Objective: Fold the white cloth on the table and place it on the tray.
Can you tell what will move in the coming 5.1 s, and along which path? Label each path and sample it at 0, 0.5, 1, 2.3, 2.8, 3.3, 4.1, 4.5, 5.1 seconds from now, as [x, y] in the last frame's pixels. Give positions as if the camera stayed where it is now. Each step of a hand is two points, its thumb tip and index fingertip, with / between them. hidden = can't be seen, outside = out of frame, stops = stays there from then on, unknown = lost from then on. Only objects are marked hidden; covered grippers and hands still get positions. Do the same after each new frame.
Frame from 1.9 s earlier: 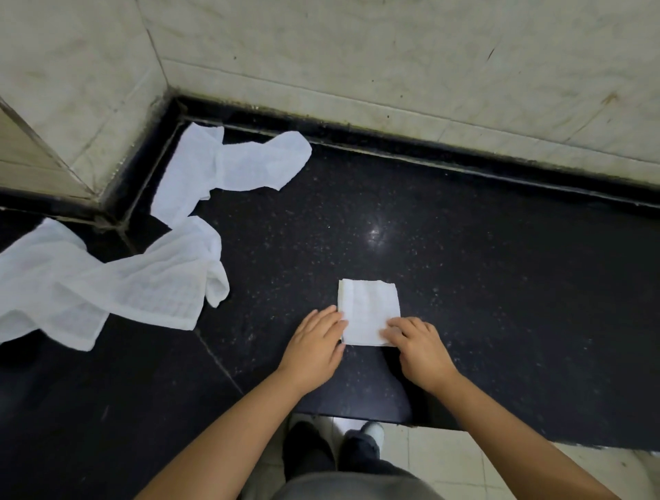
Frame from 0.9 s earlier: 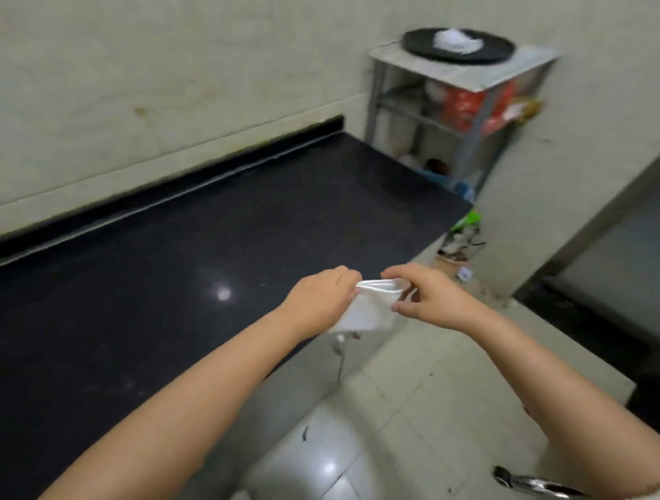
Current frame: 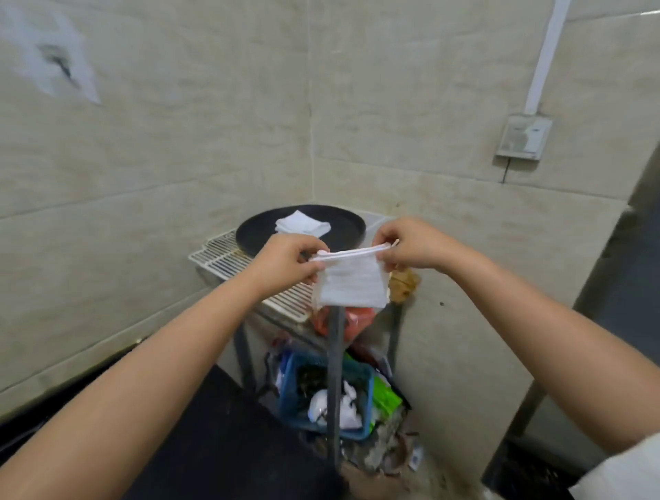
white cloth: [352, 277] [311, 183] [312, 208] [306, 220] [316, 213] hidden hidden hidden hidden
left hand: [321, 264]/[327, 258] [291, 180]/[290, 176] [301, 223]/[298, 220] [289, 227]/[274, 222] [224, 247]/[203, 235] unknown
right hand: [383, 252]/[376, 255] [323, 176]/[318, 178] [323, 215]/[315, 217] [302, 217]/[292, 213] [253, 226]/[244, 218] unknown

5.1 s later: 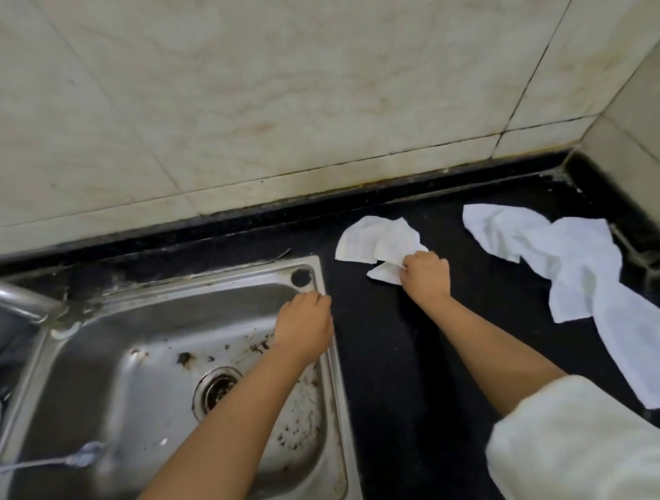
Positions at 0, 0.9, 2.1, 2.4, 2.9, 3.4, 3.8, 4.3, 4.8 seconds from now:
white cloth: [382, 245] outside outside outside outside outside outside outside outside
left hand: [329, 306]/[327, 293] outside outside outside outside outside outside outside outside
right hand: [407, 263]/[408, 273] outside outside outside outside outside outside outside outside

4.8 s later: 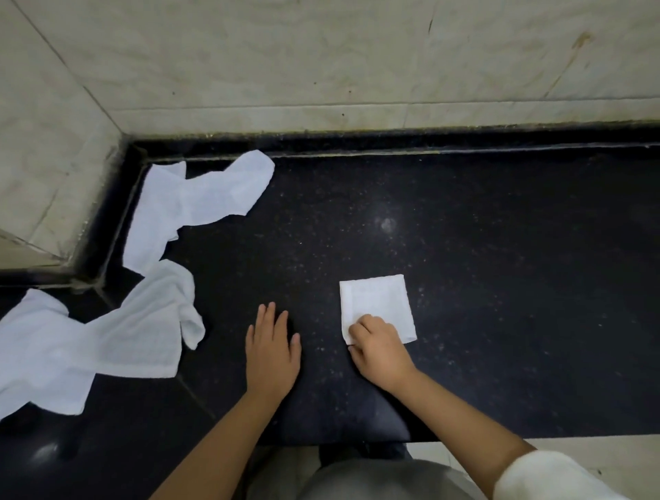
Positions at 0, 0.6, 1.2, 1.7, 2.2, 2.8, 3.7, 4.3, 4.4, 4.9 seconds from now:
white cloth: [376, 306] [377, 310] [380, 311] [581, 370] outside outside outside outside outside outside
left hand: [296, 333]/[285, 322] [353, 348]/[359, 338] [380, 343]/[365, 324] [517, 347]/[531, 336] outside outside outside outside outside outside
right hand: [360, 358]/[362, 350] [419, 337]/[411, 329] [427, 355]/[416, 345] [622, 385]/[604, 378] outside outside outside outside outside outside

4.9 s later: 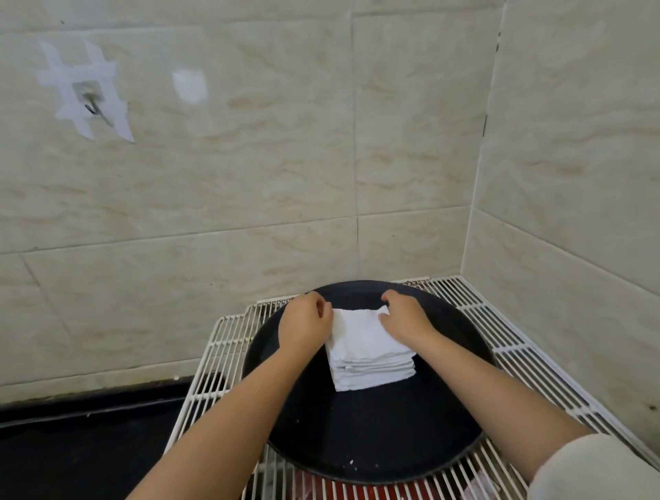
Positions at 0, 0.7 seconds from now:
white cloth: [366, 335] [340, 355]
left hand: [325, 302]/[324, 305] [100, 358]/[105, 338]
right hand: [383, 311]/[383, 294] [195, 352]/[204, 329]

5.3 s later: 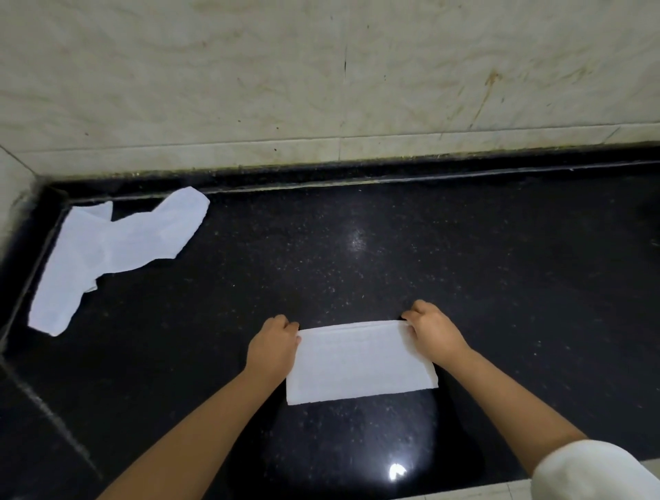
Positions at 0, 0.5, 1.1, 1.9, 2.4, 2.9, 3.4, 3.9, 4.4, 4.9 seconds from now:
white cloth: [360, 362] [344, 297] [356, 334] [313, 336] [308, 338] [310, 337] [420, 361] outside outside outside
left hand: [297, 326]/[296, 315] [290, 309]/[281, 330] [319, 336]/[306, 304] [228, 355]/[210, 332] [230, 368]/[226, 340] [304, 384]/[302, 377] [386, 360]/[389, 358] outside outside outside
right hand: [410, 319]/[400, 309] [423, 303]/[427, 308] [416, 342]/[429, 339] [300, 372]/[296, 371] [289, 376]/[291, 377] [358, 384]/[341, 371] [460, 377]/[437, 373] outside outside outside

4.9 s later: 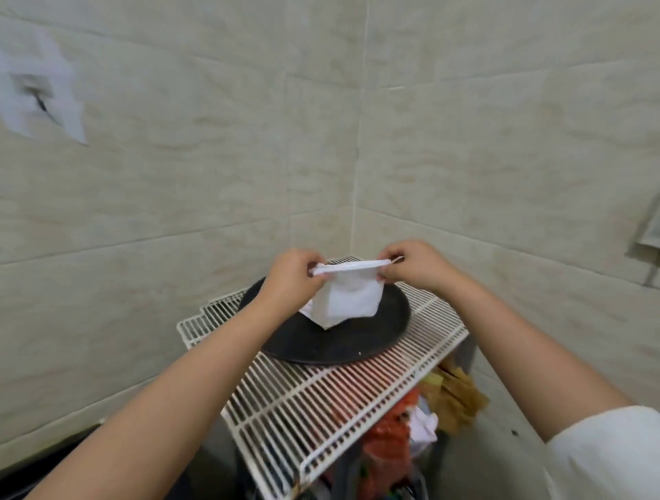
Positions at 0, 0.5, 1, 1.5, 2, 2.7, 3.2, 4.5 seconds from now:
white cloth: [349, 290] [341, 274] [355, 275] [356, 282] hidden hidden hidden hidden
left hand: [320, 274]/[324, 270] [323, 298]/[319, 288] [332, 297]/[323, 292] [197, 341]/[165, 328] unknown
right hand: [381, 273]/[374, 268] [354, 286]/[346, 288] [361, 290]/[355, 295] [244, 318]/[229, 299] unknown

